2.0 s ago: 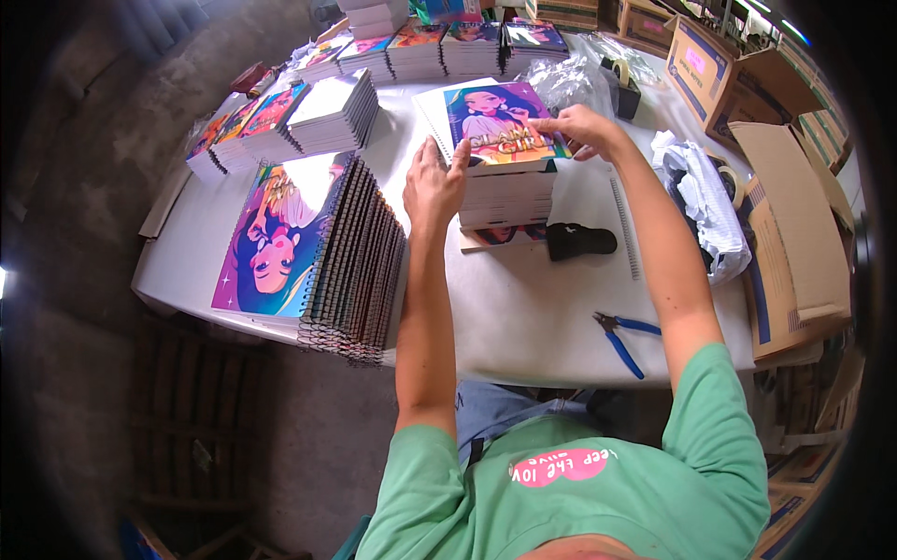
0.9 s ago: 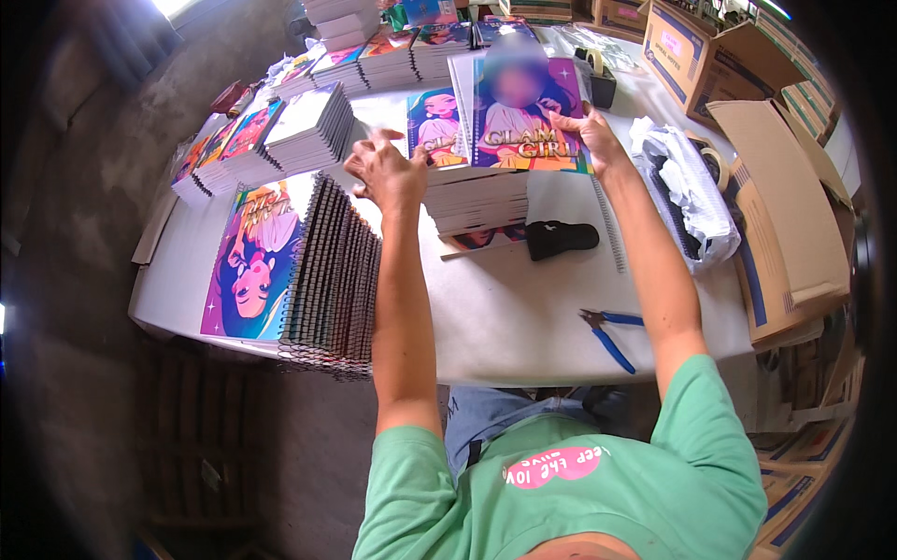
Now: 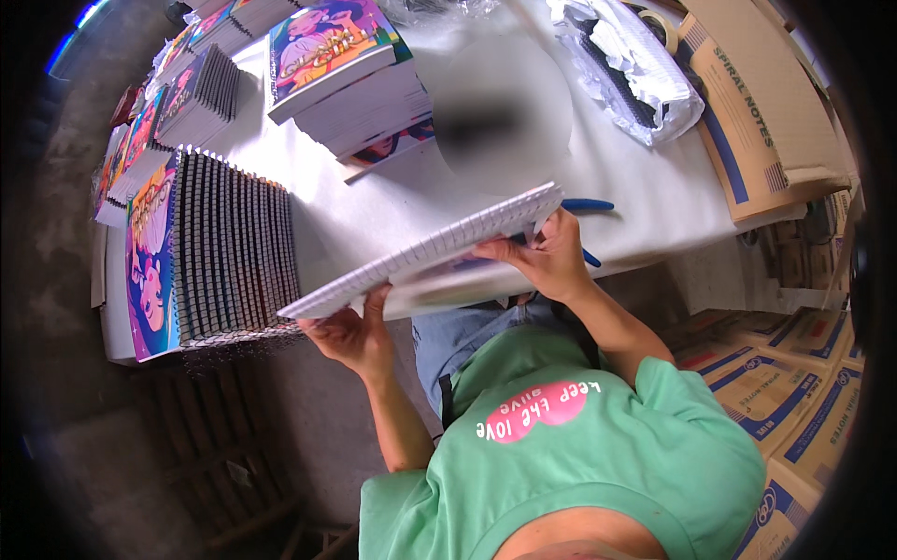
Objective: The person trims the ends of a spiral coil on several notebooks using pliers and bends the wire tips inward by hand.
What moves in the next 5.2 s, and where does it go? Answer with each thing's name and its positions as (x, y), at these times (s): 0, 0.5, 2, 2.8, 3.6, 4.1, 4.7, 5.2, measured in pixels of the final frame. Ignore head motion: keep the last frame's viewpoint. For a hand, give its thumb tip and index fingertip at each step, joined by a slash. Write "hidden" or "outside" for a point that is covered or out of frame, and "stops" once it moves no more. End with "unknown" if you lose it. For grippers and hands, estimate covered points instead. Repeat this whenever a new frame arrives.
Glam Girl notebook: (423, 255) (483, 213) (453, 230) (451, 224) (443, 198) (448, 201) stops
black spiral coil: (536, 98) (536, 98) (602, 264) hidden (610, 154) (602, 146) (608, 188) (616, 212)
left hand: (378, 289)/(317, 287) (455, 248)/(409, 233) (510, 223)/(530, 193) (434, 240)/(359, 239) (510, 184)/(502, 168) (516, 188)/(507, 164) (518, 190)/(499, 161) (517, 217)/(481, 198)
right hand: (481, 248)/(489, 218) (523, 239)/(524, 204) (562, 271)/(588, 171) (561, 203)/(543, 148) (615, 147)/(575, 138) (570, 166)/(558, 157) (569, 204)/(547, 155) (536, 141)/(514, 145)

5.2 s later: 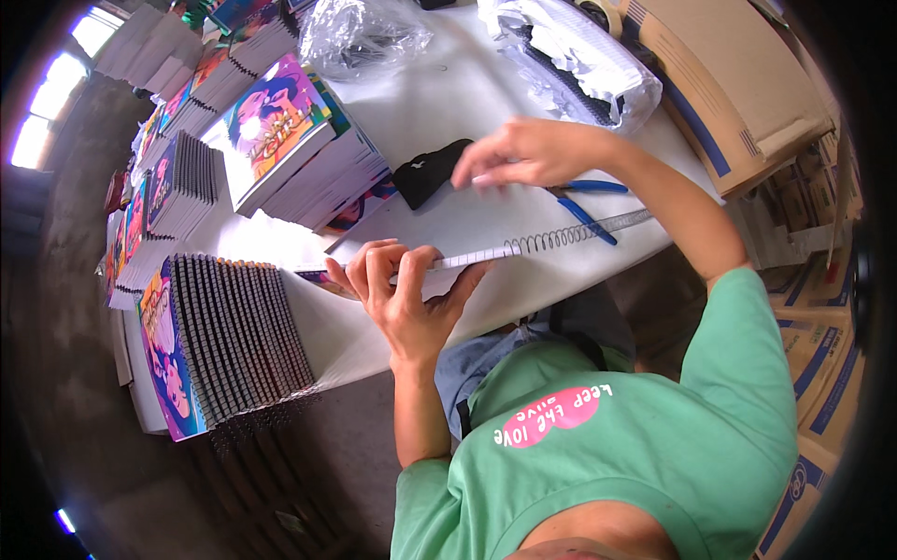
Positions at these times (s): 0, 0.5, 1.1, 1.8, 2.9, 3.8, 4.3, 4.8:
Glam Girl notebook: (406, 272) (400, 275) (403, 269) (402, 268) (449, 253) (447, 242) (426, 256) (404, 202)
black spiral coil: (577, 234) (560, 241) (568, 240) (539, 226) (465, 238) (430, 234) (393, 234) (372, 201)
black rubber pad: (429, 172) (422, 170) (510, 217) (439, 193) (402, 218) (352, 235) (454, 132) (454, 132)
blue-handled pliers: (583, 202) (583, 202) (583, 202) (583, 202) (583, 202) (583, 202) (583, 202) (508, 255)
left hand: (479, 263)/(436, 258) (485, 257)/(429, 262) (491, 253)/(427, 255) (460, 259)/(359, 236) (441, 261)/(368, 256) (419, 251)/(328, 248) (339, 253)/(343, 260) (389, 255)/(355, 242)
right hand: (483, 181)/(465, 189) (467, 168)/(443, 155) (530, 222)/(512, 212) (476, 188)/(455, 179) (436, 197)/(413, 195) (391, 207)/(358, 213) (522, 148)/(516, 95) (516, 282)/(495, 232)

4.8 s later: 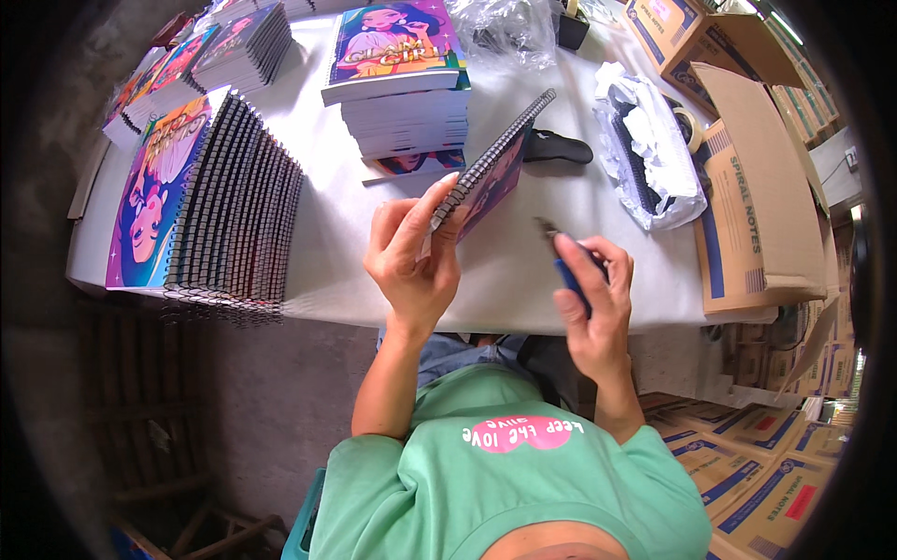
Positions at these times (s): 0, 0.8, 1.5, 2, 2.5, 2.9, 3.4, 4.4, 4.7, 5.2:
Glam Girl notebook: (493, 175) (487, 179) (451, 187) (375, 180) (177, 194) (166, 190) (155, 188) stops
Glam Girl notebook: (394, 42) (394, 42) (394, 42) (394, 42) (394, 42) (394, 42) (400, 44) (458, 16) (473, 70) (437, 235)
black spiral coil: (493, 154) (489, 159) (451, 142) (336, 99) (132, 188) (128, 188) (122, 200) (122, 200) hidden hidden
blue-handled pliers: (570, 262) (497, 247) (547, 258) (560, 260) (574, 262) (585, 263) stops
left hand: (459, 210)/(446, 180) (440, 213)/(317, 201) (382, 204)/(270, 199) (153, 326)/(80, 288) (112, 267)/(109, 254) (95, 269)/(115, 242) (375, 102)/(294, 87) (404, 88)/(355, 68) (395, 137)/(370, 109) (423, 263)/(373, 224)
right hand: (557, 290)/(563, 240) (492, 290)/(484, 231) (539, 286)/(546, 243) (523, 123)/(518, 68) (205, 118)/(213, 95) (199, 106)/(206, 82) (444, 19)/(453, 43) (478, 15)/(499, 7) (511, 113)/(539, 90) (486, 265)/(490, 234)

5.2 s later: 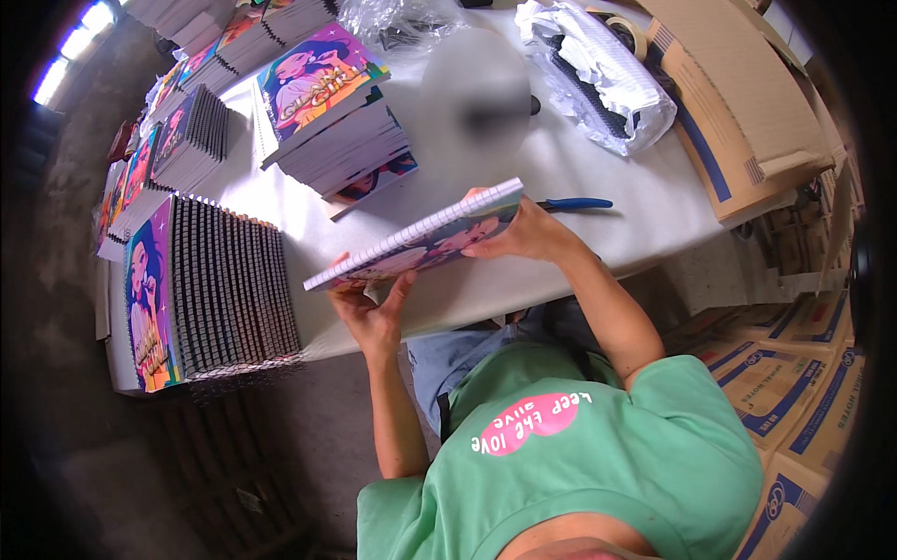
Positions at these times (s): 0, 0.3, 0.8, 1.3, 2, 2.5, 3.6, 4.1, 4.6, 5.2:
black spiral coil: hidden hidden hidden hidden hidden hidden (554, 192) (557, 180) (578, 210) (584, 205)
black rubber pad: (499, 112) (499, 112) (499, 112) (499, 112) (499, 112) (499, 112) (499, 112) (499, 112) (484, 116) (562, 182)
bunch of black spiral coils: (589, 91) (589, 91) (589, 91) (579, 64) (589, 81) (558, 89) stops
left hand: (409, 274)/(350, 256) (417, 258)/(353, 251) (481, 211)/(466, 201) (489, 216)/(470, 199) (494, 213)/(473, 197) (484, 212)/(483, 178) (492, 210)/(482, 189) (464, 215)/(453, 181) (454, 228)/(451, 197) (494, 222)/(449, 226)
right hand: (468, 255)/(462, 223) (466, 244)/(457, 213) (531, 118)/(523, 97) (592, 91)/(581, 60) (567, 52)/(576, 49) (581, 82)/(562, 48) (541, 192)/(528, 189) (531, 196)/(511, 166) (509, 134)/(485, 107) (551, 194)/(517, 185)

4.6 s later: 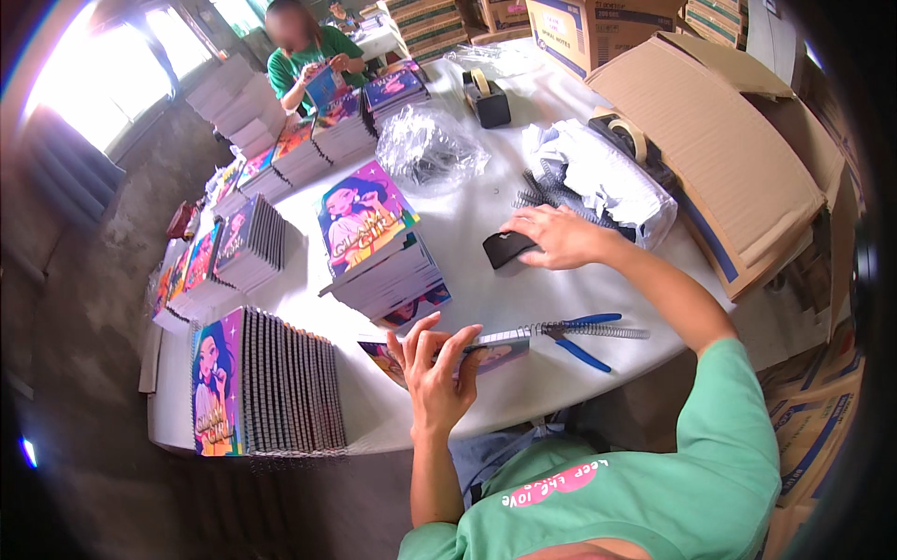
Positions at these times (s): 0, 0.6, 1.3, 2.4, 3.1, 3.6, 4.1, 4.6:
Glam Girl notebook: (446, 354) (452, 351) (443, 358) (454, 348) (468, 337) (477, 348) (449, 344) (441, 309)
black spiral coil: (586, 330) (587, 327) (571, 353) (549, 340) (518, 309) (506, 328) (443, 313) (437, 292)
black rubber pad: (510, 246) (563, 315) (546, 366) (471, 337) (430, 302) (429, 323) (503, 251) (503, 251)
blue-handled pliers: (577, 337) (577, 337) (577, 337) (577, 337) (577, 337) (577, 337) (577, 337) (467, 365)
left hand: (482, 351)/(478, 327) (514, 346)/(476, 350) (515, 354)/(457, 326) (469, 350)/(411, 344) (454, 333)/(380, 322) (453, 342)/(379, 320) (384, 345)/(383, 346) (422, 351)/(401, 341)
right hand: (532, 260)/(512, 236) (557, 324)/(531, 316) (526, 318)/(503, 320) (489, 316)/(451, 322) (464, 301)/(428, 300) (428, 306)/(396, 310) (567, 324)/(564, 278) (482, 390)/(461, 356)

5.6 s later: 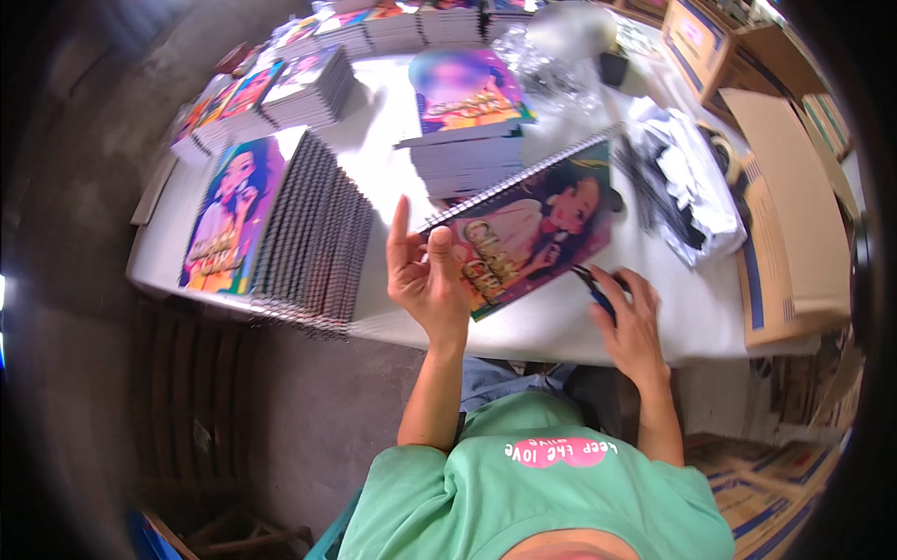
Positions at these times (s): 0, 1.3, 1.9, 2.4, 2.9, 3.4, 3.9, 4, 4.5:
Glam Girl notebook: (521, 231) (251, 219) (247, 212) (237, 209) stops
Glam Girl notebook: (465, 92) (465, 92) (465, 92) (470, 94) (470, 81) (520, 143) (504, 265) (504, 257) (508, 255)
black spiral coil: (519, 176) (308, 204) (295, 215) (275, 211) stops
blue-handled pliers: (597, 287) hidden (627, 297) stops
left hand: (441, 231)/(411, 202) (166, 286)/(180, 253) (169, 300)/(181, 257) (442, 140)/(393, 122) (488, 157)/(425, 118) (435, 205)/(417, 192) (476, 285)/(438, 265) (481, 283)/(432, 259) (568, 256)/(574, 229)
right hand: (592, 311)/(596, 271) (171, 194)/(163, 157) (293, 107)/(295, 119) (501, 79)/(519, 99) (495, 74)/(514, 61) (575, 187)/(603, 144) (545, 285)/(545, 262) (546, 283)/(548, 263) (628, 200)/(623, 174)

